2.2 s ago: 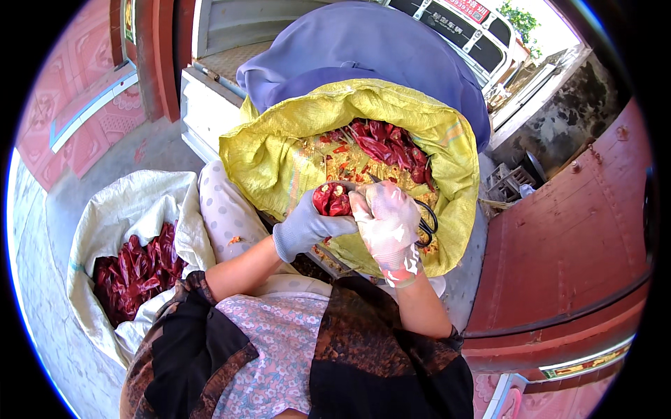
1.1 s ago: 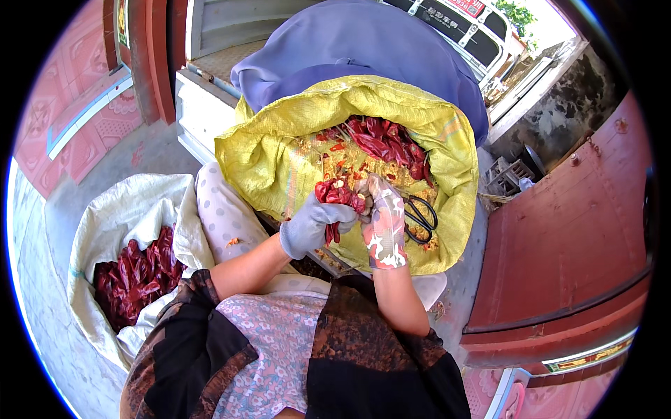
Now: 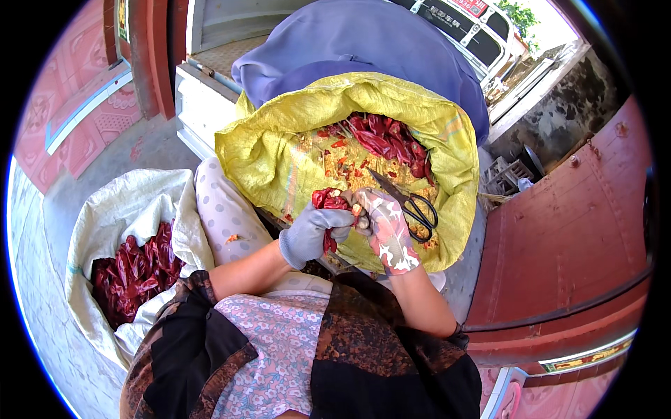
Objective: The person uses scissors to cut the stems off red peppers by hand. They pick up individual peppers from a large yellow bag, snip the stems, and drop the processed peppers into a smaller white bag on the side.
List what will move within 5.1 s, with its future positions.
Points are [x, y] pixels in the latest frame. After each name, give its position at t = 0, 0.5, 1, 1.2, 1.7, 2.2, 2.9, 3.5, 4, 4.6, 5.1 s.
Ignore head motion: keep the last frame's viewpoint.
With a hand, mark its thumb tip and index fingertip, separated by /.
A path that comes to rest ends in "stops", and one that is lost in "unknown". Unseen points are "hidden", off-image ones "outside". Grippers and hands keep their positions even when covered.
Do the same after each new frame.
bunch of dried red peppers: [331, 205] [321, 197] [166, 223] [157, 239] [159, 252] hidden hidden hidden hidden hidden hidden
dried red pepper: hidden hidden hidden hidden hidden hidden hidden hidden hidden [390, 187] [371, 202]
left hand: [347, 216]/[348, 209] [338, 207]/[334, 207] [175, 227]/[172, 225] [162, 246]/[155, 239] [166, 269]/[153, 260] [159, 276]/[141, 252] [151, 238]/[136, 215] [367, 202]/[371, 200] [357, 204]/[364, 195] [373, 192]/[383, 187] [374, 201]/[383, 202]
right hand: [360, 193]/[352, 197] [366, 183]/[359, 182] [417, 176]/[422, 164] [411, 171]/[419, 160] [433, 166]/[434, 163] [437, 166]/[435, 163] [402, 187]/[404, 170] [407, 175]/[406, 168] [428, 174]/[434, 177] [394, 206]/[400, 205] [366, 223]/[372, 220]

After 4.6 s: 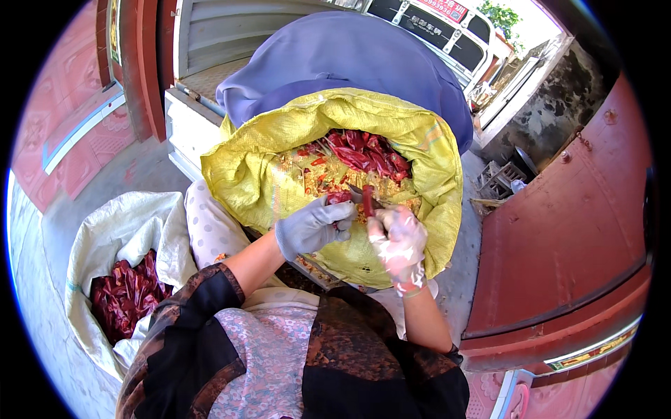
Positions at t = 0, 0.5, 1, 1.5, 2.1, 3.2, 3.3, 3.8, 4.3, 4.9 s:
bunch of dried red peppers: [338, 200] [338, 202] [337, 212] [339, 224] [314, 207] [315, 215] [317, 209] [329, 203] [326, 204] [332, 223]
dried red pepper: [368, 200] [350, 216] [339, 237] hidden hidden hidden hidden hidden hidden hidden
left hand: [349, 206]/[361, 201] [353, 215]/[363, 215] [352, 225]/[356, 207] [349, 231]/[354, 221] [331, 210]/[338, 214] [332, 218]/[339, 221] [335, 215]/[344, 211] [351, 203]/[348, 213] [338, 206]/[347, 219] [340, 212]/[345, 229]
right hand: [373, 219]/[380, 217] [346, 237]/[352, 234] [356, 211]/[357, 199] [369, 204]/[365, 204] [410, 181]/[408, 171] [407, 187]/[408, 179] [397, 194]/[398, 186] [354, 212]/[361, 206] [355, 219]/[362, 216] [352, 215]/[350, 200]

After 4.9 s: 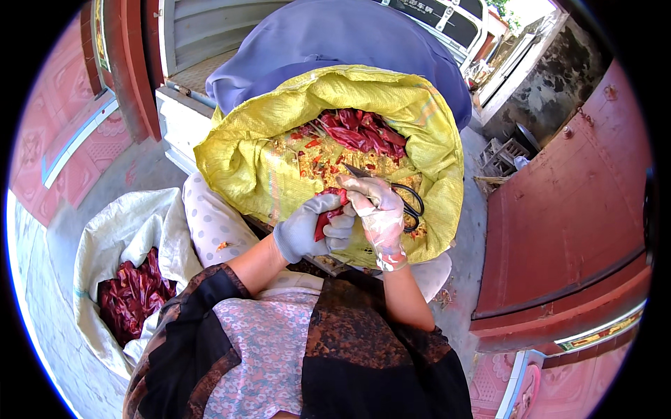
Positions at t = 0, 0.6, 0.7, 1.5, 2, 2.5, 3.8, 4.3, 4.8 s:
bunch of dried red peppers: [330, 204] [325, 194] [324, 193] [324, 195] [328, 197] [310, 194] [336, 217] [315, 194] [321, 196]
left hand: [338, 192]/[344, 210] [342, 193]/[347, 211] [342, 195]/[345, 211] [341, 203]/[346, 213] [349, 204]/[350, 207] [319, 195]/[325, 203] [344, 226]/[345, 201] [333, 206]/[338, 204] [340, 196]/[339, 200]
right hand: [351, 195]/[347, 180] [348, 190]/[346, 182] [347, 192]/[345, 184] [378, 179]/[368, 178] [356, 185]/[348, 184] [385, 170]/[384, 169] [353, 206]/[353, 212] [385, 161]/[381, 150] [375, 172]/[373, 164]

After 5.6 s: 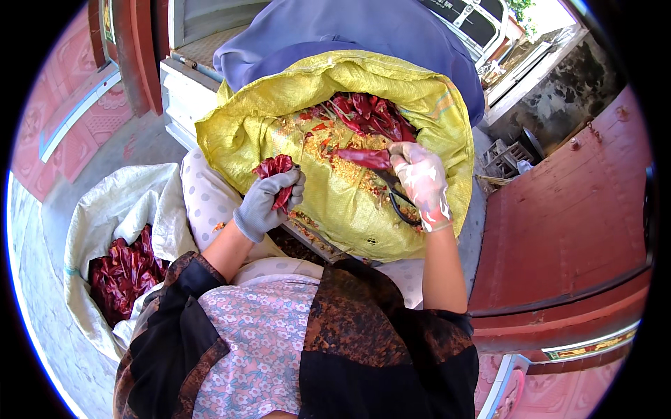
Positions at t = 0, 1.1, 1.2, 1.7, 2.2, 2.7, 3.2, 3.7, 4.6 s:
bunch of dried red peppers: [276, 172] [323, 182] [321, 180] [317, 174] [297, 198] [315, 191] [309, 190] [306, 176] [324, 170]
left hand: [297, 173]/[297, 177] [344, 206]/[339, 196] [341, 199]/[336, 189] [328, 200]/[339, 189] [312, 222]/[317, 210] [332, 212]/[341, 206] [329, 215]/[331, 213] [323, 196]/[318, 203] [344, 193]/[349, 178]
right hand: [395, 155]/[394, 149] [348, 195]/[343, 177] [347, 190]/[341, 172] [344, 172]/[343, 166] [323, 194]/[322, 180] [340, 184]/[333, 183] [357, 176]/[349, 169] [416, 155]/[422, 147] [360, 180]/[361, 150]

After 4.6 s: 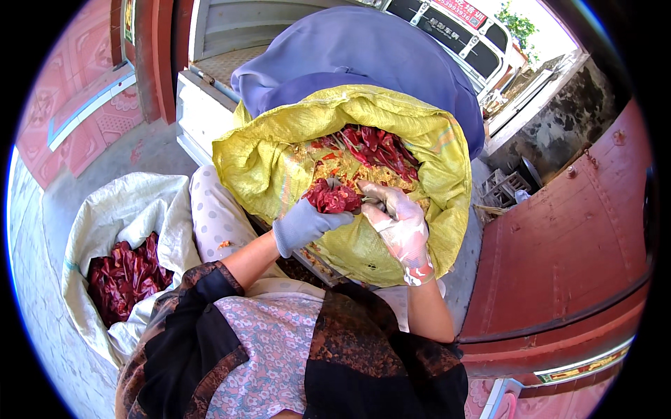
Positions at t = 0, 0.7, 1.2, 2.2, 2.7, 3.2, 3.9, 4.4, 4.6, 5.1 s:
black scissors: [382, 207] [382, 207] [398, 212] [385, 235] [368, 231] [354, 240] [361, 226] [359, 230] [359, 235] [359, 236]
bunch of dried red peppers: [332, 198] [329, 199] [312, 191] [313, 190] [299, 181] [304, 185] [308, 204] stops
left hand: [350, 221]/[355, 207] [348, 214]/[350, 217] [330, 198]/[325, 210] [326, 206]/[328, 202] [321, 190]/[319, 194] [314, 186]/[309, 205] [317, 205]/[310, 223] [312, 209]/[298, 229] [314, 210]/[300, 230] [317, 213]/[309, 231]
right hand: [364, 210]/[368, 182] [370, 199]/[368, 193] [409, 226]/[414, 219] [381, 264]/[413, 246] [358, 249]/[387, 245] [353, 252]/[348, 255] [356, 258]/[381, 228] [356, 259]/[386, 234] [356, 257]/[384, 243] [356, 266]/[377, 239]

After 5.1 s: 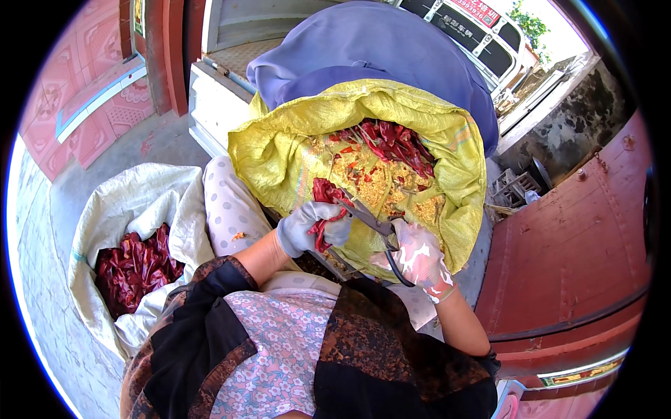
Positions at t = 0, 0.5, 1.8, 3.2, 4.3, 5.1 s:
black scissors: [382, 229] [381, 232] [432, 206] stops
bunch of dried red peppers: [328, 200] [323, 196] [305, 196] [319, 182] [227, 180] hidden
dried red pepper: hidden hidden hidden [370, 151] [370, 151] [397, 153]
left hand: [336, 206]/[328, 225] [333, 211]/[336, 217] [310, 200]/[320, 205] [340, 190]/[346, 186] [237, 178]/[241, 177] [138, 272]/[121, 237]
right hand: [372, 261]/[393, 234] [365, 258]/[396, 242] [381, 157]/[392, 153] [348, 185]/[351, 177] [361, 190]/[359, 180] [404, 156]/[409, 160]

